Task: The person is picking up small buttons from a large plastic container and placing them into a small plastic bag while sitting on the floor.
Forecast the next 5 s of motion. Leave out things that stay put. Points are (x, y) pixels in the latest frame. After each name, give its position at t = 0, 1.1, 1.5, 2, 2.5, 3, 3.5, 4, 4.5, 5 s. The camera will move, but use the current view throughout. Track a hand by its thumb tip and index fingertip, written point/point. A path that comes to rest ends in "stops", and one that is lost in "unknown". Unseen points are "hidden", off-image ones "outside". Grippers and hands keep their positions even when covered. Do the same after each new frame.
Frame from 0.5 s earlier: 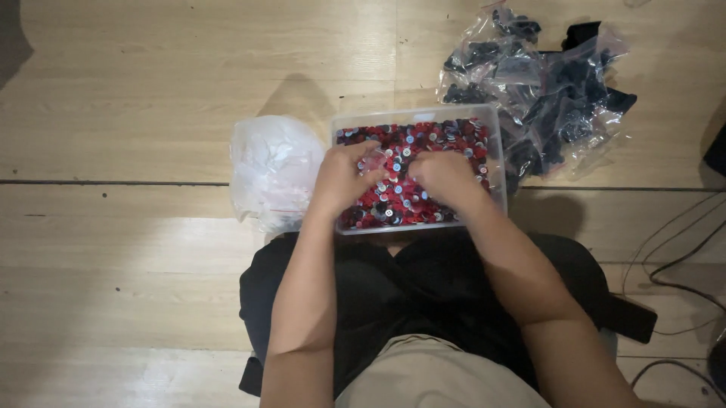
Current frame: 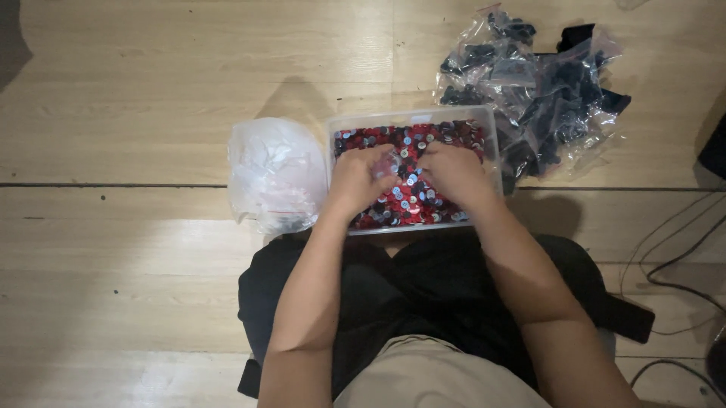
small clear plastic bag: (386, 165) (373, 154) (384, 165) (400, 174) (385, 162) (371, 151) (383, 164) (363, 147) (379, 162) (389, 169)
left hand: (397, 183)/(395, 150) (386, 165)/(378, 137) (394, 183)/(394, 150) (409, 193)/(413, 160) (399, 176)/(393, 143) (383, 164)/(376, 133) (393, 177)/(392, 146) (372, 159)/(367, 129) (386, 174)/(384, 143) (404, 184)/(403, 151)
right hand: (422, 175)/(423, 173) (414, 181)/(414, 177) (425, 166)/(428, 165) (420, 170)/(426, 176) (413, 159)/(410, 159) (395, 167)/(404, 164) (401, 161)/(393, 159) (386, 174)/(389, 174) (425, 153)/(420, 149) (409, 148)/(387, 154)

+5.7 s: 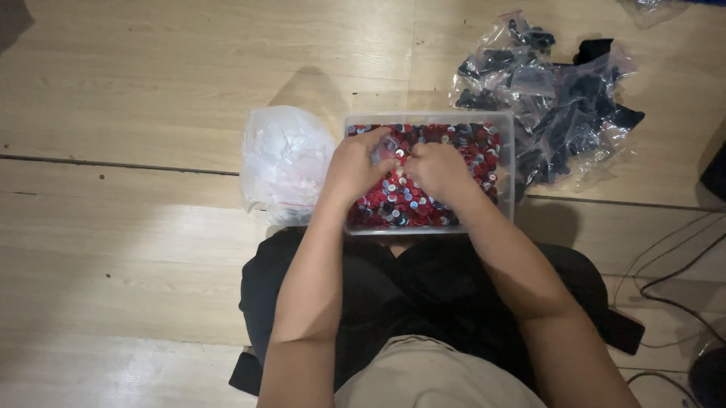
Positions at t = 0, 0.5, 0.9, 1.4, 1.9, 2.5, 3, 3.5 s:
small clear plastic bag: (386, 150) (399, 161) (386, 153) (395, 159) (395, 156) (387, 150) (409, 166) (381, 142)
left hand: (394, 164)/(389, 131) (408, 175)/(409, 144) (393, 167)/(392, 134) (403, 176)/(406, 143) (404, 172)/(403, 138) (393, 169)/(391, 134) (414, 181)/(418, 152) (393, 153)/(385, 121)
right hand: (406, 173)/(416, 174) (417, 152)/(412, 149) (430, 169)/(432, 169) (430, 163)/(429, 154) (427, 144)/(422, 141) (434, 151)/(438, 154) (440, 160)/(436, 151) (409, 174)/(389, 142)

